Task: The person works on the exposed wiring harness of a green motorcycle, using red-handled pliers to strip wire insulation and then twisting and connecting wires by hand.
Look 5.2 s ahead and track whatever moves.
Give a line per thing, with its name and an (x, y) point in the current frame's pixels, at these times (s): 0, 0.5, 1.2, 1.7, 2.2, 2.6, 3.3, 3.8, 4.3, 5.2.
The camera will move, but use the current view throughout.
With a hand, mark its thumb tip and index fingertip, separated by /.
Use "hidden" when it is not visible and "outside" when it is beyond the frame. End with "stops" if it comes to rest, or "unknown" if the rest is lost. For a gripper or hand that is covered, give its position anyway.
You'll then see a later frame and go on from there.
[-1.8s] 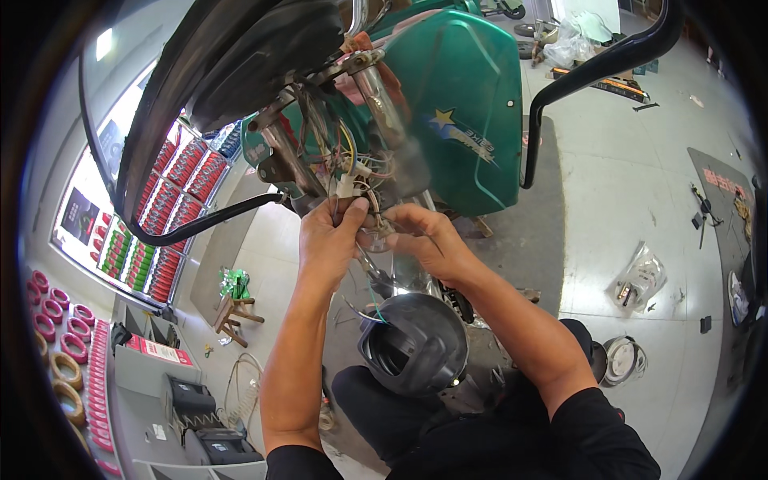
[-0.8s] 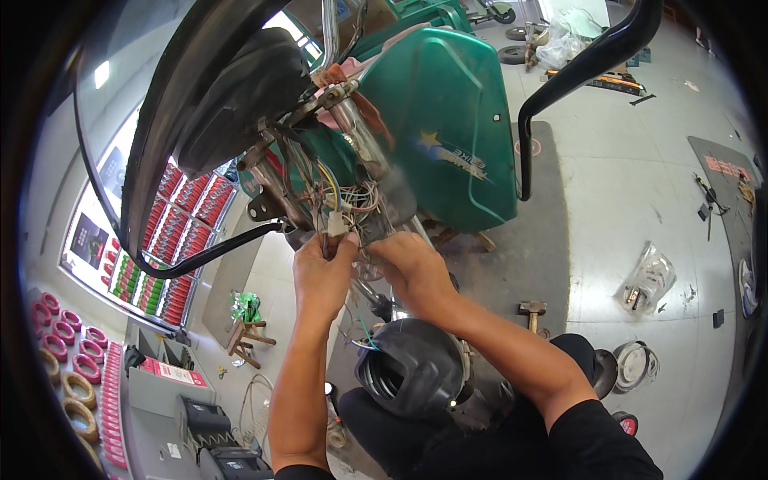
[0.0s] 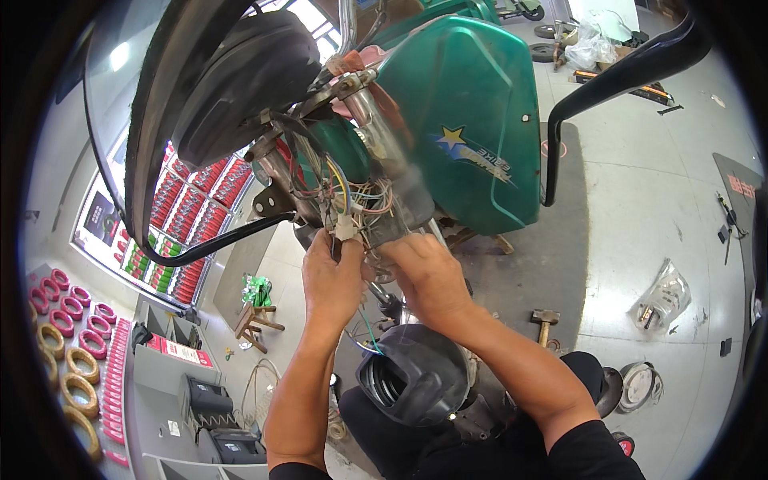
thin dark piece of wire: hidden (341, 302) (340, 314) (350, 318) (347, 335) (358, 357) (380, 356) (552, 276) (545, 261) (526, 263)
left hand: (355, 234)/(354, 242) (356, 240)/(355, 245) (353, 270)/(354, 275) (345, 339)/(344, 340) (344, 371)/(343, 365) (361, 373)/(363, 362) (373, 369)/(370, 360) (293, 285)/(301, 278) (311, 215)/(317, 204) (365, 178)/(368, 181)
right hand: (400, 268)/(386, 252) (405, 266)/(400, 246) (396, 262)/(402, 244) (401, 263)/(407, 244) (409, 280)/(416, 244) (364, 362)/(373, 331) (380, 340)/(388, 333) (553, 252)/(551, 254) (547, 261)/(547, 260) (532, 263)/(531, 259)

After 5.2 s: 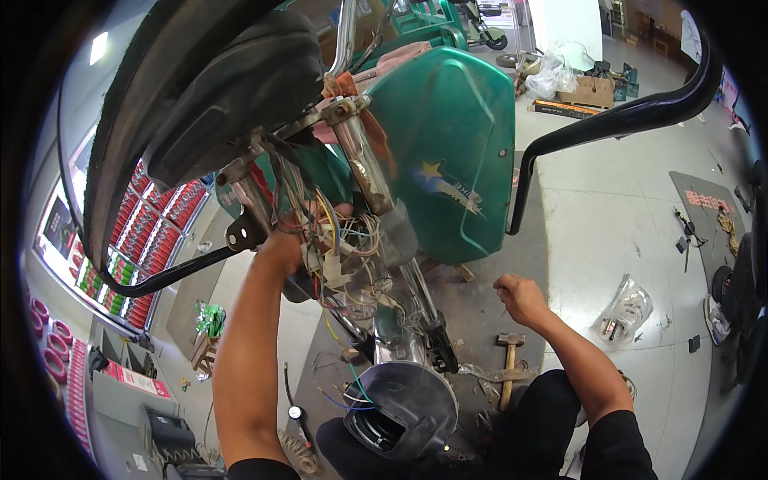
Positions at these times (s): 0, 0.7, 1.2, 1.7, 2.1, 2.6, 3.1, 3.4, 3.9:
multicolored wiring harness with white connectors: (332, 250) (323, 246) (323, 241) (314, 249) (334, 249) (340, 247) (347, 234) (358, 226) (359, 225)
thin dark piece of wire: (496, 292) (502, 283) (498, 284) (498, 296) (510, 286) (445, 292) (442, 268) (406, 280) (453, 267)
left hand: (341, 210)/(343, 213) (337, 202)/(350, 200) (334, 205)/(347, 199) (319, 208)/(329, 203) (325, 204)/(339, 204) (317, 194)/(332, 194) (315, 194)/(329, 187) (335, 204)/(334, 184) (338, 197)/(346, 179)
right hand: (501, 291)/(500, 287) (508, 272)/(501, 274) (509, 269)/(499, 268) (508, 273)/(502, 274) (511, 276)/(511, 273) (460, 245)/(460, 230) (427, 189)/(422, 171) (356, 166)/(348, 147) (366, 170)/(361, 164)

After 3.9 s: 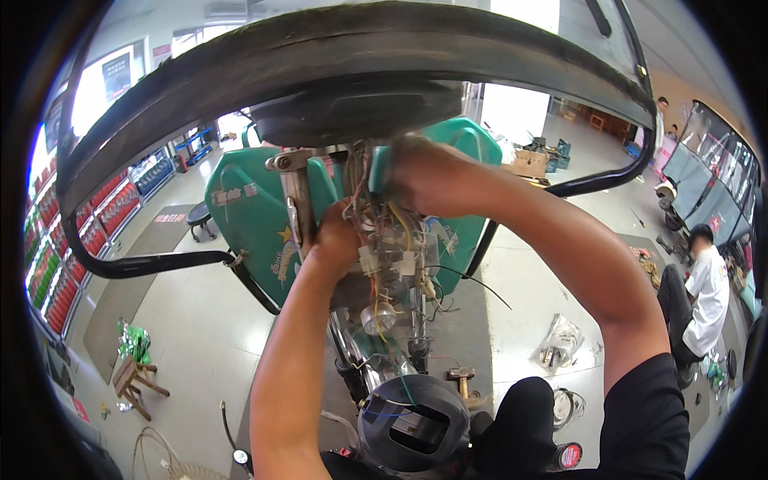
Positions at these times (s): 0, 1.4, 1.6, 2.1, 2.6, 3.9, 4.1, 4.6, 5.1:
multicolored wiring harness with white connectors: (384, 244) (351, 253) (362, 252) (362, 255) (331, 249) (353, 253) (354, 254) (346, 264) (352, 266)
left hand: (361, 218)/(369, 204) (322, 225)/(332, 218) (339, 240)/(343, 208) (328, 207)/(332, 197) (340, 212)/(335, 201) (331, 209)/(348, 201) (341, 219)/(348, 207) (323, 212)/(338, 215) (336, 205)/(347, 219)
right hand: (408, 197)/(401, 191) (362, 183)/(357, 181) (370, 180)/(363, 180) (381, 188)/(372, 181) (437, 231)/(432, 226) (377, 206)/(365, 193) (374, 208)/(365, 195) (385, 212)/(389, 206) (390, 208)/(392, 201)

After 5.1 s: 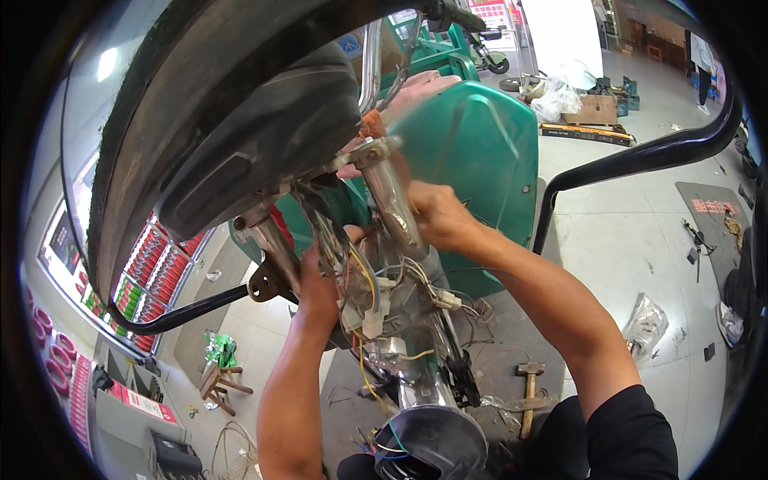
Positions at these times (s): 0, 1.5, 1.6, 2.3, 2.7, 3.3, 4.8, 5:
multicolored wiring harness with white connectors: (366, 290) (336, 300) (336, 302) (335, 301) (363, 282) stops
thin dark piece of wire: hidden (486, 298) (489, 300) (461, 291) hidden hidden hidden hidden
left hand: (332, 231)/(359, 237) (329, 258)/(336, 263) (332, 260)/(336, 260) (293, 254)/(316, 251) (324, 249)/(350, 240) (329, 242)/(355, 239) (316, 241)/(340, 240) (300, 237)/(331, 240)
right hand: (403, 217)/(404, 208) (390, 241)/(375, 233) (388, 239)/(374, 230) (376, 233)/(373, 222) (452, 273)/(458, 261) (401, 302)/(396, 286) (428, 257)/(424, 249) (437, 233)/(432, 228)

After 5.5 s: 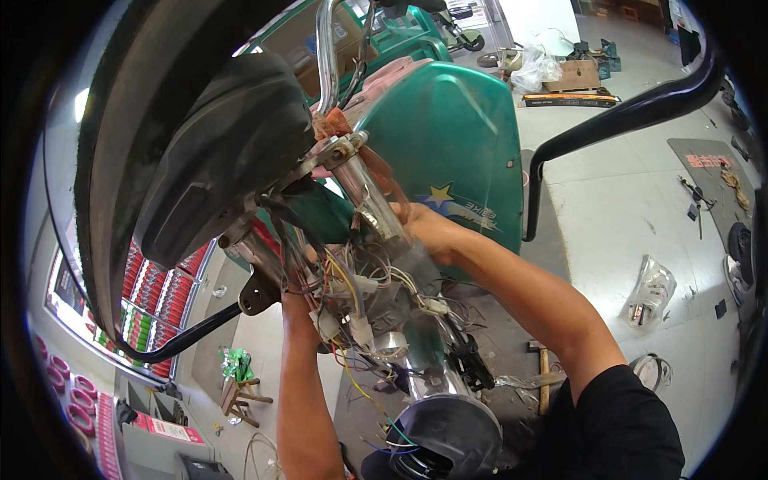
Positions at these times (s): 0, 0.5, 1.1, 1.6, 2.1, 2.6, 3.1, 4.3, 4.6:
multicolored wiring harness with white connectors: (347, 294) (345, 301) (343, 306) (352, 306) (331, 307) (335, 308) (350, 300) stops
thin dark piece of wire: hidden hidden (474, 285) (471, 282) (477, 289) (467, 290) (482, 284) (492, 283) (486, 283)
left hand: (295, 258)/(313, 252) (294, 266)/(311, 262) (313, 270)/(319, 261) (305, 268)/(316, 263) (284, 271)/(301, 268) (286, 271)/(305, 272) (327, 266)/(328, 257) (301, 275)/(296, 265) (303, 276)/(300, 263)
right hand: (381, 237)/(376, 232) (364, 226)/(357, 213) (371, 221)/(364, 217) (376, 221)/(369, 216) (368, 221)/(363, 217) (372, 219)/(371, 209) (368, 224)/(366, 217) (376, 228)/(376, 221) (376, 237)/(377, 225)

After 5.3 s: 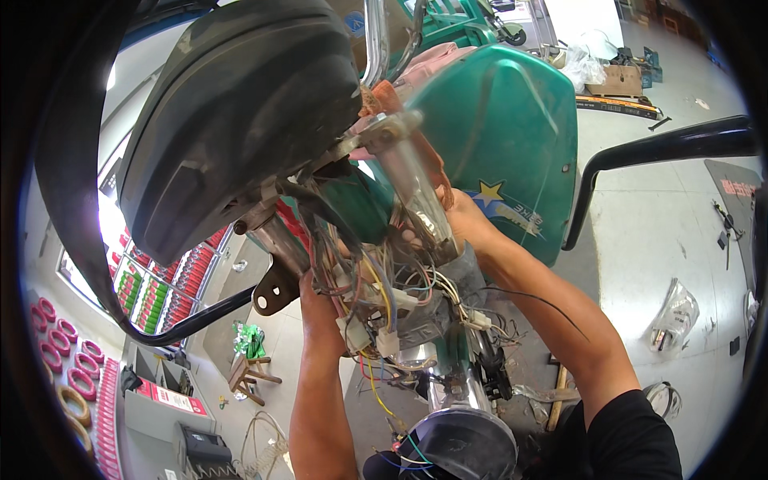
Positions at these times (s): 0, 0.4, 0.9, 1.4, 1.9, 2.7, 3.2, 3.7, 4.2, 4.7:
multicolored wiring harness with white connectors: (378, 302) (372, 299) (349, 306) (357, 311) (353, 308) (359, 307) (372, 301) (376, 300) (375, 288) (393, 265)
thin dark piece of wire: (536, 298) (526, 307) (513, 319) (510, 315) (517, 309) (514, 311) (539, 311) (536, 307) (537, 301) hidden
left hand: (323, 261)/(339, 250) (316, 262)/(330, 255) (356, 272)/(355, 247) (371, 263)/(364, 244) (364, 260)/(355, 248) (354, 257)/(345, 243) (337, 257)/(336, 249) (344, 257)/(338, 247) (320, 247)/(351, 232) (338, 230)/(364, 228)
right hand: (410, 221)/(408, 210) (412, 224)/(401, 210) (407, 223)/(397, 197) (416, 230)/(407, 220) (419, 223)/(400, 213) (424, 231)/(408, 222) (424, 233)/(410, 221) (426, 235)/(408, 219) (419, 235)/(403, 216) (435, 224)/(423, 207)

